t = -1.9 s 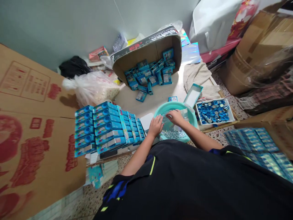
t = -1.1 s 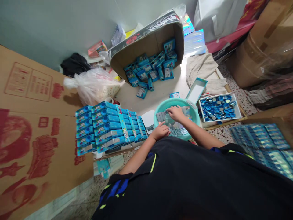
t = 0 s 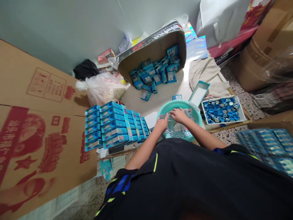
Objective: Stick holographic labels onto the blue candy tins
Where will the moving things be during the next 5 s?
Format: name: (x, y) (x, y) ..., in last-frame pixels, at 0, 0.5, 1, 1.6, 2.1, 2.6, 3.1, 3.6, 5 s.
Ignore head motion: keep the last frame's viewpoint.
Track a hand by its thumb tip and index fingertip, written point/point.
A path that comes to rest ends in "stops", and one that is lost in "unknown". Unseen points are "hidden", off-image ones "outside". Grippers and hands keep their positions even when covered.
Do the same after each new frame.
holographic label sheet: (176, 119) (176, 119) (177, 119) (176, 120) (178, 120) (178, 121) (179, 122) (180, 121) (175, 128)
small holographic label strip: hidden hidden hidden hidden (161, 126) (158, 129) (155, 132) (157, 132) (146, 144)
left hand: (168, 121)/(167, 114) (170, 122)/(169, 114) (169, 123)/(170, 117) (170, 125)/(171, 122) (161, 126)/(158, 118) (156, 129)/(152, 122) (152, 132)/(148, 127) (153, 133)/(150, 130) (141, 145)/(141, 143)
right hand: (171, 115)/(169, 114) (172, 115)/(169, 115) (172, 115)/(169, 115) (172, 114)/(169, 113) (172, 117)/(169, 114) (171, 117)/(169, 115) (171, 115)/(169, 114) (170, 116)/(169, 112) (168, 123)/(169, 126)

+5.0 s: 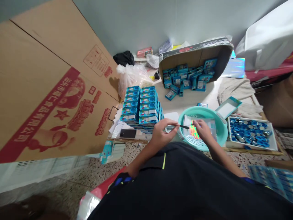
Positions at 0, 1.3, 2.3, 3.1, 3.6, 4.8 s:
small holographic label strip: (184, 126) (154, 105) (154, 108) (153, 106) (152, 102) (157, 112)
left hand: (178, 126)/(178, 124) (148, 104)/(147, 101) (145, 107)/(142, 97) (153, 105)/(143, 88) (144, 102)/(145, 96) (152, 112)/(153, 107)
right hand: (194, 121)/(191, 126) (156, 103)/(159, 92) (157, 107)/(159, 97) (152, 102)/(154, 98) (159, 96)/(159, 96) (149, 113)/(152, 117)

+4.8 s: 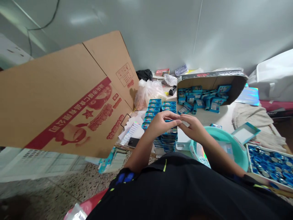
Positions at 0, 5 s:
holographic label sheet: (218, 152) (206, 153)
left hand: (181, 122)/(180, 118) (175, 114)/(172, 109)
right hand: (177, 122)/(178, 127) (213, 145)/(217, 144)

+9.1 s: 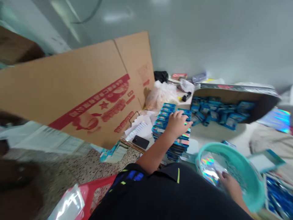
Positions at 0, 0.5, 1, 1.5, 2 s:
holographic label sheet: (212, 169) (231, 170) stops
small holographic label strip: hidden hidden (205, 114) (203, 113) (189, 100)
left hand: (191, 123)/(188, 119) (188, 110)/(193, 108) (200, 115)/(199, 114) (200, 107)/(194, 109) (184, 107)/(182, 106)
right hand: (216, 171)/(220, 180) (241, 139)/(224, 139) (226, 114)/(206, 112) (200, 113)/(199, 107) (194, 109)/(190, 100)

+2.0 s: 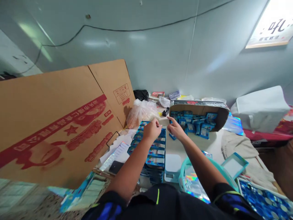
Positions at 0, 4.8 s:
small holographic label strip: (164, 119) (160, 161)
left hand: (160, 126)/(158, 125) (163, 173)/(164, 158)

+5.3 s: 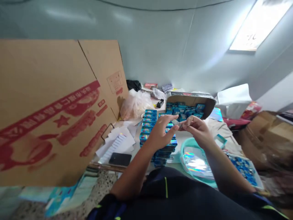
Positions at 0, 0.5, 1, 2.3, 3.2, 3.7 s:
small holographic label strip: (178, 125) (171, 112) (177, 111) (176, 139) (190, 127) (186, 130)
left hand: (178, 126)/(179, 117) (167, 109)/(166, 113) (171, 109)/(169, 113) (187, 146)/(177, 134) (188, 133)/(178, 119) (186, 130)/(184, 132)
right hand: (183, 124)/(189, 126) (176, 114)/(182, 116) (183, 108)/(182, 113) (180, 139)/(179, 139) (196, 132)/(195, 124) (188, 128)/(185, 129)

